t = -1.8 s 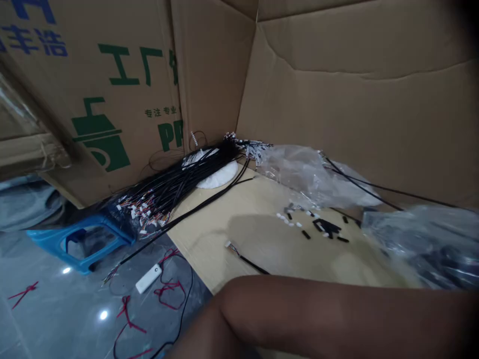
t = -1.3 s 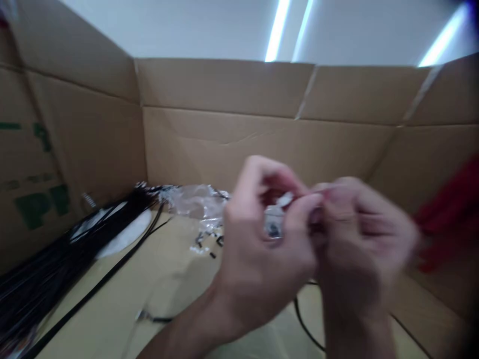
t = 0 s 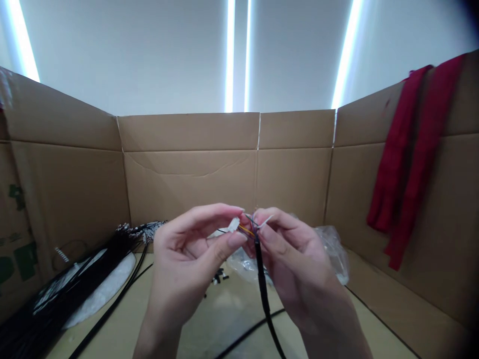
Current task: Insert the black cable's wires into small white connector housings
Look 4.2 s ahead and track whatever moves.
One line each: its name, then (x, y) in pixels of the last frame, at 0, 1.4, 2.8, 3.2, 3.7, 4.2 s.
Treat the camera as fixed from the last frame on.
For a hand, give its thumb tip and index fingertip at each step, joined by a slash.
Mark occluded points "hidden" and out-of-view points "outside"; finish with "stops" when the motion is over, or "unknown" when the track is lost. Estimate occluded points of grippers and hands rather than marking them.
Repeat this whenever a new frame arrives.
black cable with colored wires: (263, 284) (264, 301) (229, 312) (231, 315) (221, 315) (216, 316)
small white connector housing: (234, 224) (228, 239) hidden hidden hidden (225, 251)
left hand: (245, 232)/(241, 211) (228, 234)/(229, 230) (228, 237)/(224, 242) (235, 254)/(232, 252) (228, 243)/(222, 240) (227, 238)/(224, 241)
right hand: (255, 223)/(253, 230) (260, 229)/(258, 239) (229, 252)/(226, 259) (228, 260)/(223, 267) (225, 257)/(228, 276) (223, 266)/(222, 277)

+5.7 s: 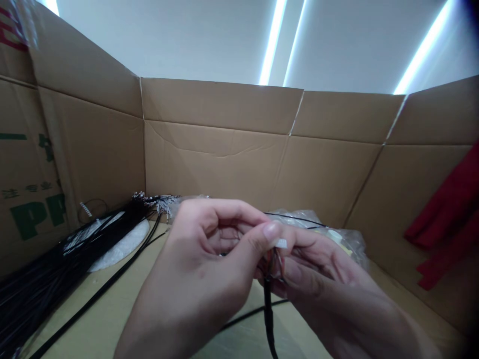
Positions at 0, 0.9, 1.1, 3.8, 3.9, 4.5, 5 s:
black cable with colored wires: (268, 311) (267, 312) (269, 316) hidden (289, 283) (321, 297) (325, 302)
small white connector housing: (280, 243) (278, 241) (279, 242) (288, 206) (286, 204) (301, 216) (305, 220)
left hand: (281, 224)/(261, 215) (280, 225)/(285, 238) (283, 227)/(294, 255) (286, 196)/(297, 199) (290, 192)/(296, 205) (304, 211)/(309, 210) (307, 215)/(314, 218)
right hand: (276, 257)/(283, 270) (269, 248)/(281, 273) (271, 247)/(278, 269) unknown

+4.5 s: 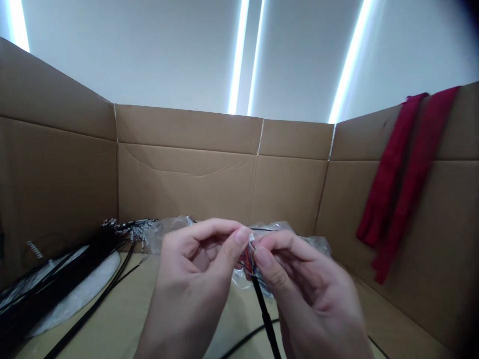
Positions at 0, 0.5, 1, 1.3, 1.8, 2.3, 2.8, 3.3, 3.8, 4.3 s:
black cable with colored wires: (266, 315) (268, 319) (257, 306) (259, 302) (268, 305) (266, 304) (263, 304) (261, 302) (266, 299) (272, 316)
left hand: (254, 232)/(255, 231) (256, 235)/(259, 238) (244, 234)/(252, 236) (251, 230)/(259, 234) (257, 224)/(256, 229) (253, 228)/(257, 240) (255, 231)/(259, 239) (248, 226)/(251, 237) (255, 230)/(260, 239) (257, 234)/(258, 246)
right hand: (250, 251)/(253, 255) (256, 246)/(256, 265) (255, 251)/(250, 247) (263, 246)/(256, 249) (250, 241)/(253, 251) (248, 239)/(251, 248) (246, 245)/(253, 252) (241, 248)/(249, 258) (251, 241)/(255, 245) (252, 248)/(255, 258)

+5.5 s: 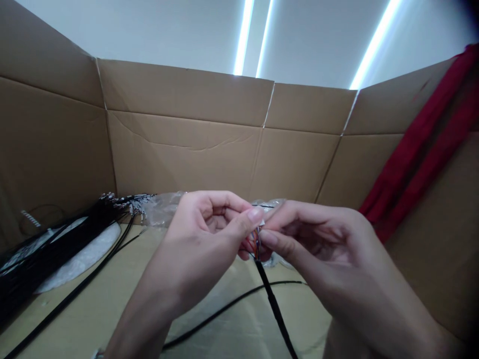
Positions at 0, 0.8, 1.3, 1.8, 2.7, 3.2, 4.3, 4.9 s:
black cable with colored wires: (271, 296) (266, 294) (257, 280) (265, 283) (275, 291) (267, 287) (258, 278) (287, 298)
small white connector housing: (261, 223) (258, 222) (254, 211) (258, 212) (261, 216) (258, 214) (249, 200) (270, 213)
left hand: (268, 193)/(260, 209) (267, 215)/(270, 231) (260, 199)/(254, 228) (266, 199)/(256, 233) (262, 185)/(251, 217) (260, 198)/(246, 237) (269, 161)/(247, 204) (306, 163)/(267, 211)
right hand: (253, 229)/(258, 250) (248, 233)/(252, 248) (249, 220)/(258, 225) (255, 221)/(254, 229) (252, 229)/(257, 243) (252, 220)/(260, 238) (241, 211)/(250, 222) (256, 220)/(264, 230)

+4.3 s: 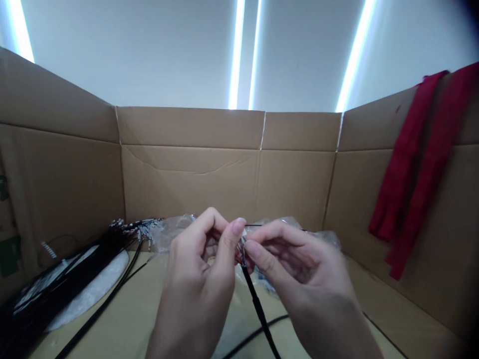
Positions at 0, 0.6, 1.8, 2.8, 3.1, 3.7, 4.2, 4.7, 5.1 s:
black cable with colored wires: (257, 302) (282, 320) (273, 326) (251, 316) (257, 318) (259, 313) (261, 315) (278, 322) (277, 325)
small white connector housing: (244, 232) (260, 243) (253, 251) (244, 240) (246, 240) (253, 242) (254, 243) (267, 249) (265, 248)
left hand: (255, 202)/(244, 235) (281, 204)/(260, 240) (250, 237)/(241, 285) (245, 221)/(236, 266) (263, 214)/(241, 250) (239, 229)/(242, 266) (242, 230)/(242, 270) (251, 244)/(263, 272) (253, 235)/(252, 275)
right hand: (240, 240)/(248, 251) (251, 249)/(261, 257) (250, 254)/(258, 265) (247, 260)/(246, 262) (244, 258)/(249, 256) (241, 258)/(248, 250) (242, 261)/(247, 249) (262, 255)/(265, 253) (259, 256)/(264, 255)

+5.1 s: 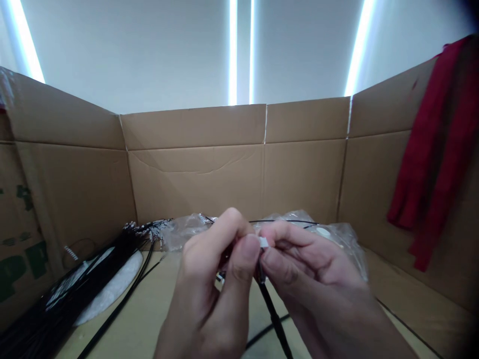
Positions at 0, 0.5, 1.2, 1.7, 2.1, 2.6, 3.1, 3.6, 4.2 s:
black cable with colored wires: (274, 316) (274, 317) (274, 317) (268, 313) (282, 329) (270, 334) (280, 335) (279, 327) (285, 330)
small white connector housing: (263, 242) (264, 246) (265, 243) (263, 239) (265, 249) (255, 246) (263, 265) hidden hidden
left hand: (250, 230)/(250, 269) (245, 244)/(250, 262) (251, 240)/(266, 271) (247, 232)/(259, 261) (250, 252)/(251, 276) (240, 248)/(246, 292) (257, 263)/(254, 283) (253, 236)/(263, 282) (255, 242)/(247, 292)

